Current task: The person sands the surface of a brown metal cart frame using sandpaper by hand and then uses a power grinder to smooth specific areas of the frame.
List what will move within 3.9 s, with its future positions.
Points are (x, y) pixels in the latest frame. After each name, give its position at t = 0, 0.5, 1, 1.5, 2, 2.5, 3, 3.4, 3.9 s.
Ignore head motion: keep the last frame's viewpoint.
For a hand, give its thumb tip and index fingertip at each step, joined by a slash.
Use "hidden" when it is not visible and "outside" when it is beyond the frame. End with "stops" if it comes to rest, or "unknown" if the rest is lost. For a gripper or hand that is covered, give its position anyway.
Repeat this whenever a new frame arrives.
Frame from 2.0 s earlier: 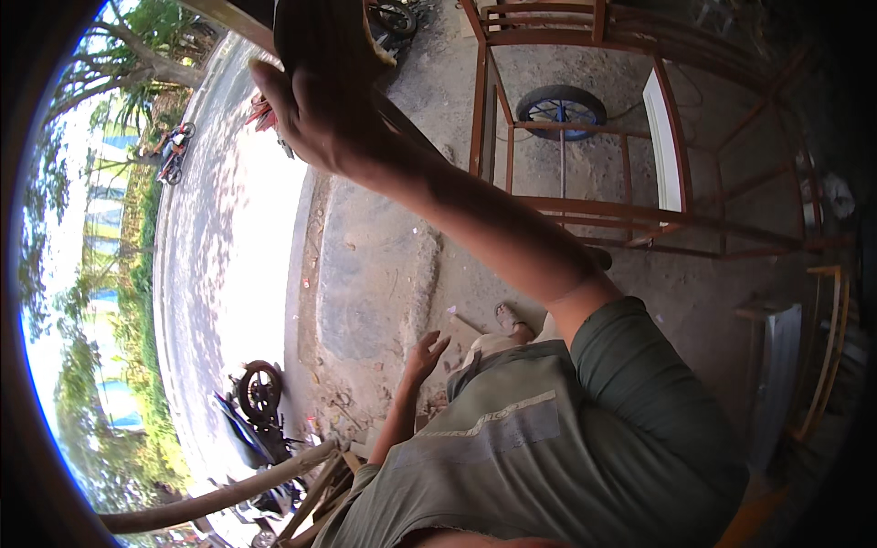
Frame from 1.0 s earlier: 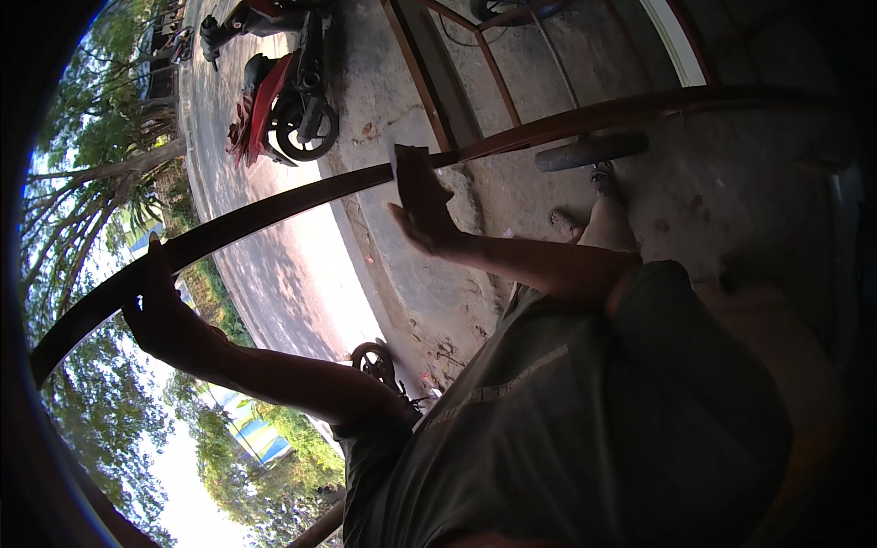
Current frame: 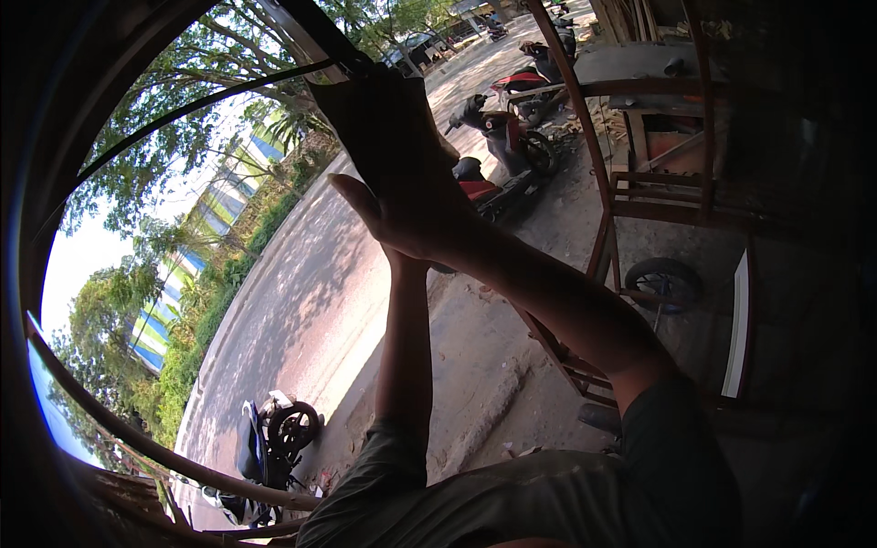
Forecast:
sheet of sandpaper: (377, 116) (444, 157) (613, 344) (427, 130) (546, 402) (521, 387) (510, 323) (547, 236) (509, 173)
left hand: (351, 189)/(371, 165) (442, 224)/(467, 185) (437, 131)/(456, 132) (463, 172)/(528, 179) (503, 313)/(526, 327) (461, 369)/(472, 382) (422, 319)/(455, 311) (469, 245)/(491, 251) (494, 178)/(500, 186)
right hand: (367, 207)/(377, 145) (435, 241)/(448, 185) (581, 354)/(608, 325) (443, 169)/(411, 115) (534, 415)/(554, 410) (507, 404)/(524, 409) (506, 336)/(522, 335) (540, 243)/(555, 247) (513, 170)/(516, 176)

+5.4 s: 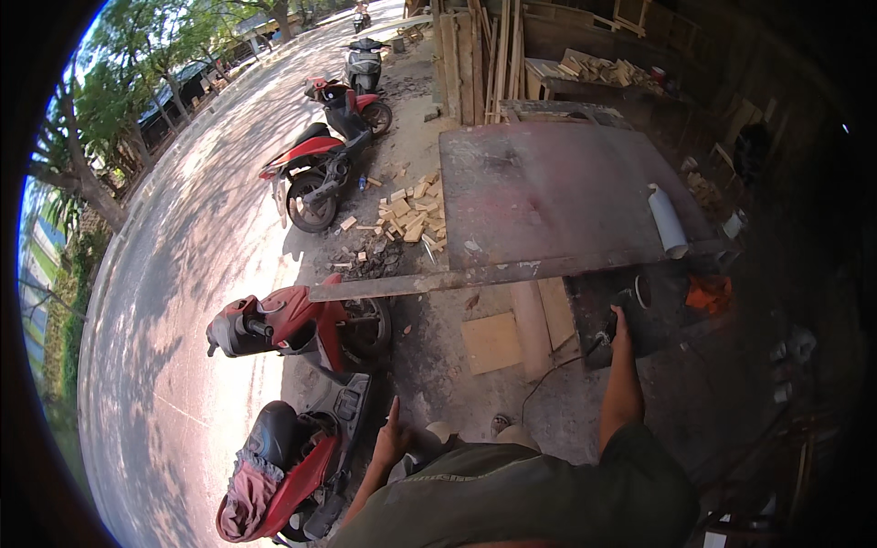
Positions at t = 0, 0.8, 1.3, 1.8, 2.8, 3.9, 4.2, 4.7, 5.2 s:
sheet of sandpaper: hidden outside (442, 547) (419, 519) hidden hidden outside hidden (757, 521)
corded angle grinder: (623, 304) outside hidden hidden hidden hidden hidden hidden hidden
left hand: (411, 431)/(402, 408) outside (505, 529)/(505, 528) (425, 531)/(425, 519) outside outside outside unknown
right hand: (611, 306)/(605, 312) outside unknown

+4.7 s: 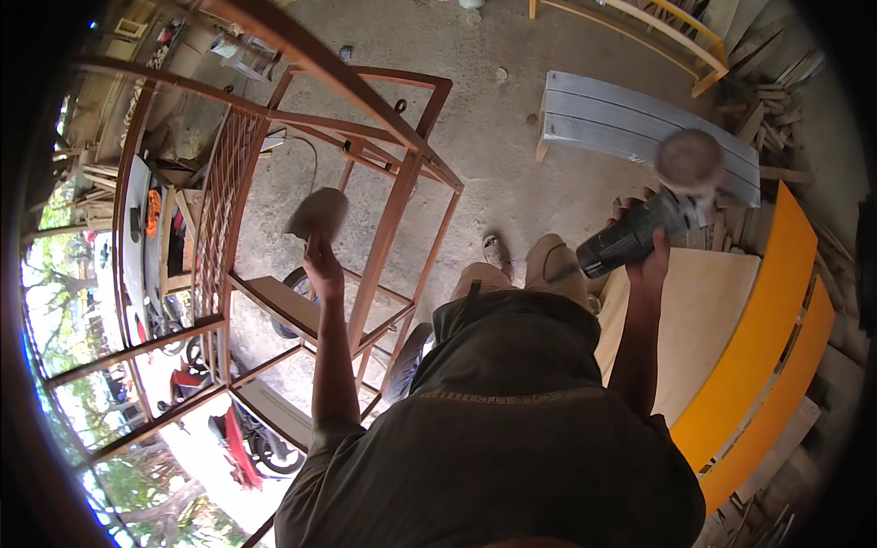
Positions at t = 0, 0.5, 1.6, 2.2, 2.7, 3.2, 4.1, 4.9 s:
sheet of sandpaper: (319, 215) (355, 207) (365, 199) (371, 195) (370, 191) (371, 190) (368, 194) (367, 197)
corded angle grinder: (644, 226) (612, 130) (515, 167) (482, 173) (476, 171) (472, 176) (445, 187) (450, 181)
left hand: (325, 238)/(323, 226) (374, 200)/(359, 206) (384, 192)/(379, 199) (389, 184)/(383, 185) (392, 185)/(390, 190) (393, 185)/(390, 188) (385, 190)/(382, 193) (380, 193)/(377, 197)
right hand: (664, 230)/(643, 198) (638, 119)/(599, 118) (521, 143)/(503, 160) (477, 144)/(470, 165) (474, 145)/(466, 165) (469, 153)/(462, 172) (445, 169)/(441, 180) (442, 166)/(441, 168)

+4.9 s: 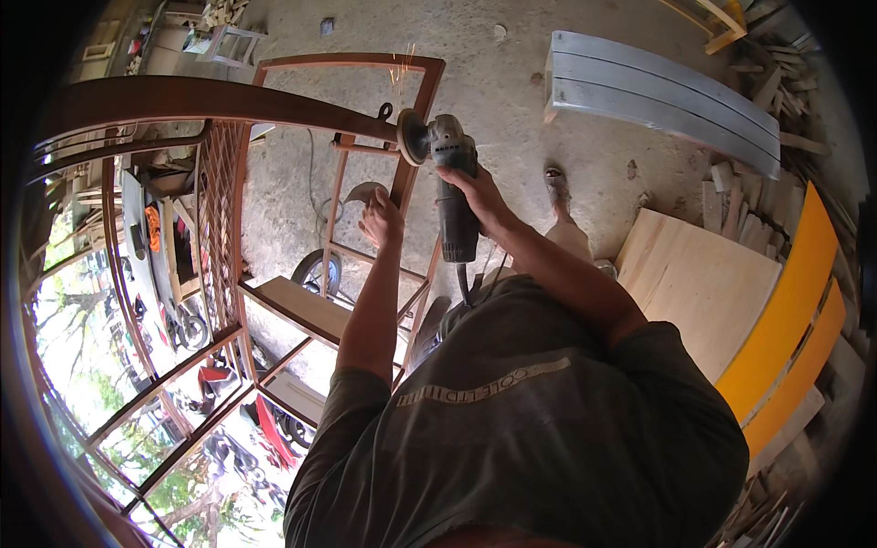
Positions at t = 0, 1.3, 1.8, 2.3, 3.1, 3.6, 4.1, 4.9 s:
corded angle grinder: (454, 185) (496, 148) (481, 166) (447, 194) (435, 191) (438, 193) (544, 199) (576, 180)
left hand: (379, 190)/(377, 191) (383, 190)/(377, 190) (388, 186)/(384, 186) (387, 184)/(386, 185) (379, 187)/(378, 188) (377, 188)/(377, 190) (376, 192)/(370, 194) (369, 204)/(362, 205)
right hand: (442, 171)/(442, 168) (477, 128)/(483, 151) (471, 142)/(468, 166) (448, 176)/(444, 184) (430, 177)/(433, 171) (431, 180)/(431, 176) (576, 184)/(543, 185) (581, 164)/(571, 167)

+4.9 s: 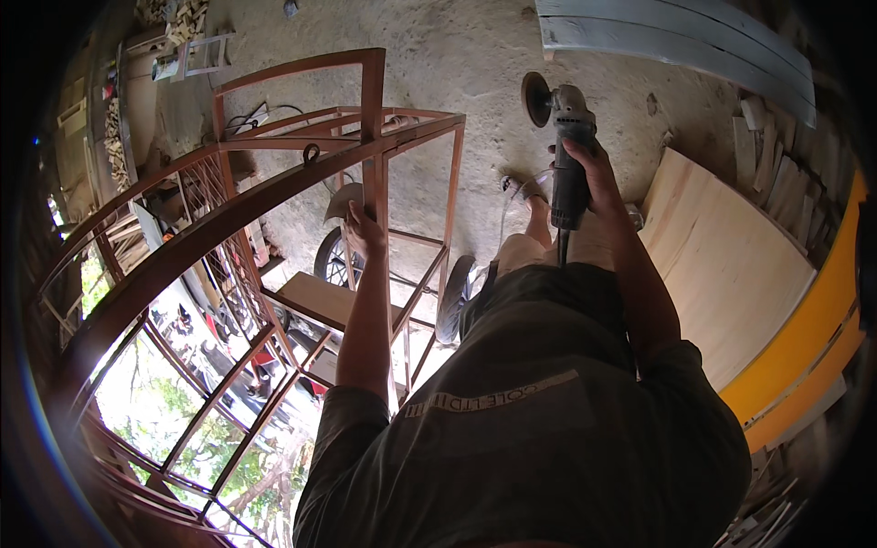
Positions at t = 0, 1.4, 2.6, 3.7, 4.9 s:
sheet of sandpaper: (345, 201) (345, 203) (346, 203) (348, 205) (320, 186)
corded angle grinder: (571, 153) (465, 168) (446, 177) (483, 133) (601, 63)
left hand: (355, 205)/(353, 202) (359, 209)/(354, 207) (359, 207)/(357, 204) (359, 209)/(355, 205) (374, 163)/(333, 171)
right hand: (575, 136)/(565, 137) (468, 138)/(459, 150) (436, 159)/(439, 157) (451, 115)/(465, 123) (615, 25)/(590, 51)

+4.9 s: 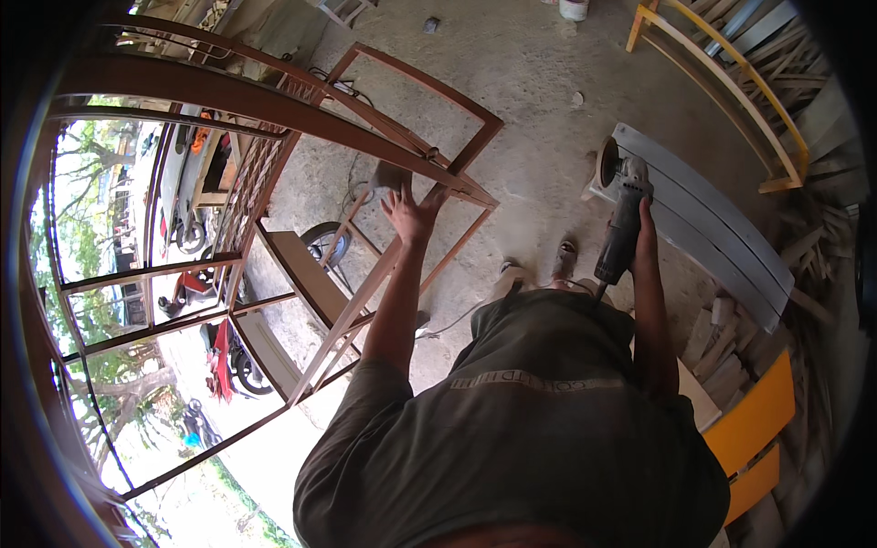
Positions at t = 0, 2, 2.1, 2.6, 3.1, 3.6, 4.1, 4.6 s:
sheet of sandpaper: (391, 178) (343, 161) (332, 146) (413, 171) (402, 194) (503, 230) (503, 224) (117, 128)
corded angle grinder: (625, 216) (664, 213) (657, 208) (633, 219) (633, 241) (629, 253) (625, 277) (638, 244)
left hand: (438, 191)/(406, 175) (437, 134)/(365, 145) (428, 127)/(350, 137) (473, 173)/(425, 163) (439, 209)/(437, 199) (496, 252)/(505, 246) (486, 253)/(499, 239) (242, 126)/(139, 116)
right hand: (648, 198)/(623, 207) (694, 191)/(669, 187) (686, 185)/(661, 181) (655, 192)/(638, 195) (660, 220)/(640, 218) (649, 235)/(626, 234) (655, 265)/(632, 255) (663, 219)/(639, 215)

